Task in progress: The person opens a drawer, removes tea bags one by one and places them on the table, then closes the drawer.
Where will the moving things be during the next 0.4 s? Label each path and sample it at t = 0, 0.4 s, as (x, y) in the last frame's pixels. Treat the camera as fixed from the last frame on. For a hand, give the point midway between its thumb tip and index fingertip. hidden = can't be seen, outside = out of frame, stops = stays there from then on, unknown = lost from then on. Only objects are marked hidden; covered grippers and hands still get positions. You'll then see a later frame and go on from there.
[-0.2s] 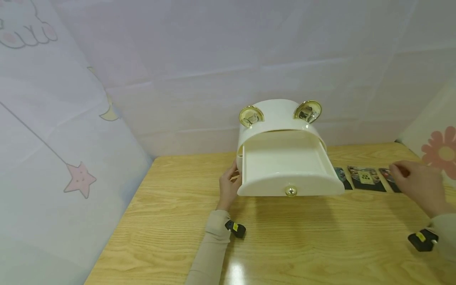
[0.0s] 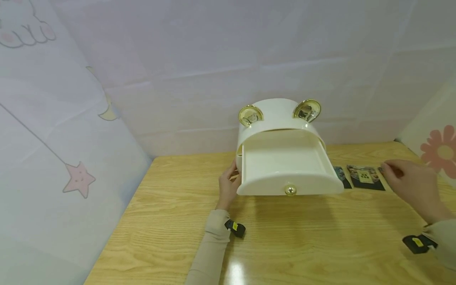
right hand: (392, 165) (381, 165)

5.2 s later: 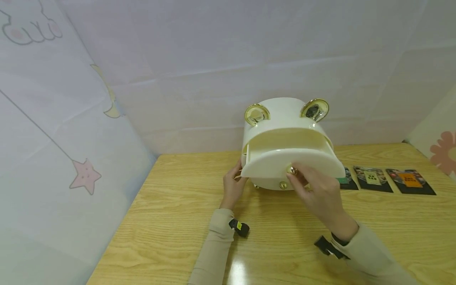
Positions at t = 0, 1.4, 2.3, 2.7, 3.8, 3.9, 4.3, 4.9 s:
white arched drawer with gold knob: (292, 159) (287, 149) (287, 143) stops
right hand: (295, 172) (290, 154) (292, 149) (295, 149) (292, 168) stops

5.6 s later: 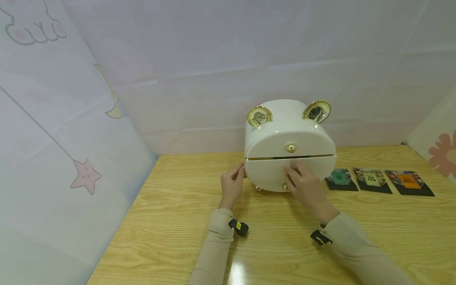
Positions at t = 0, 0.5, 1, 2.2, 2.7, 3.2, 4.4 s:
white rectangular drawer with gold knob: (289, 170) (291, 172) (292, 174) (295, 181) (296, 185) (298, 188) (301, 196)
right hand: (292, 172) (292, 175) (294, 180) (297, 191) (300, 196) (301, 201) (305, 211)

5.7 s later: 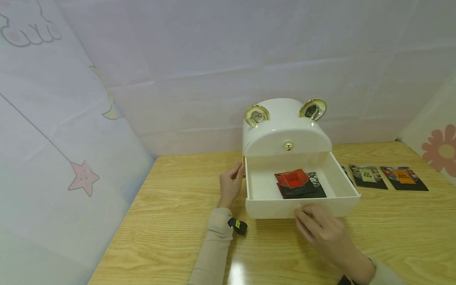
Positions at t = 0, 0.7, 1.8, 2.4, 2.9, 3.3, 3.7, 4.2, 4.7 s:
right hand: (303, 217) (310, 208) (300, 191) (297, 190) (299, 180) (299, 180) (299, 186) (301, 183) (303, 178)

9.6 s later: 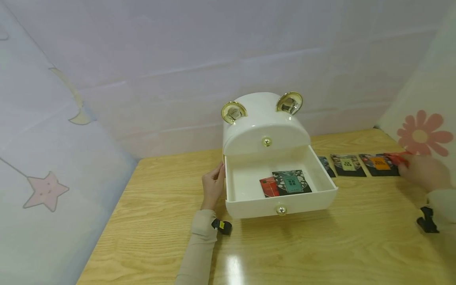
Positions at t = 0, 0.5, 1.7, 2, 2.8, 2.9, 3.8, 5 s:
teal and black floral tea bag: (291, 182) (291, 182) (291, 182) (291, 182) (289, 183) (289, 183) (289, 177) (291, 168)
right hand: (407, 163) (397, 152) (298, 172) (294, 182) (289, 190) (290, 190) (291, 183) (295, 171)

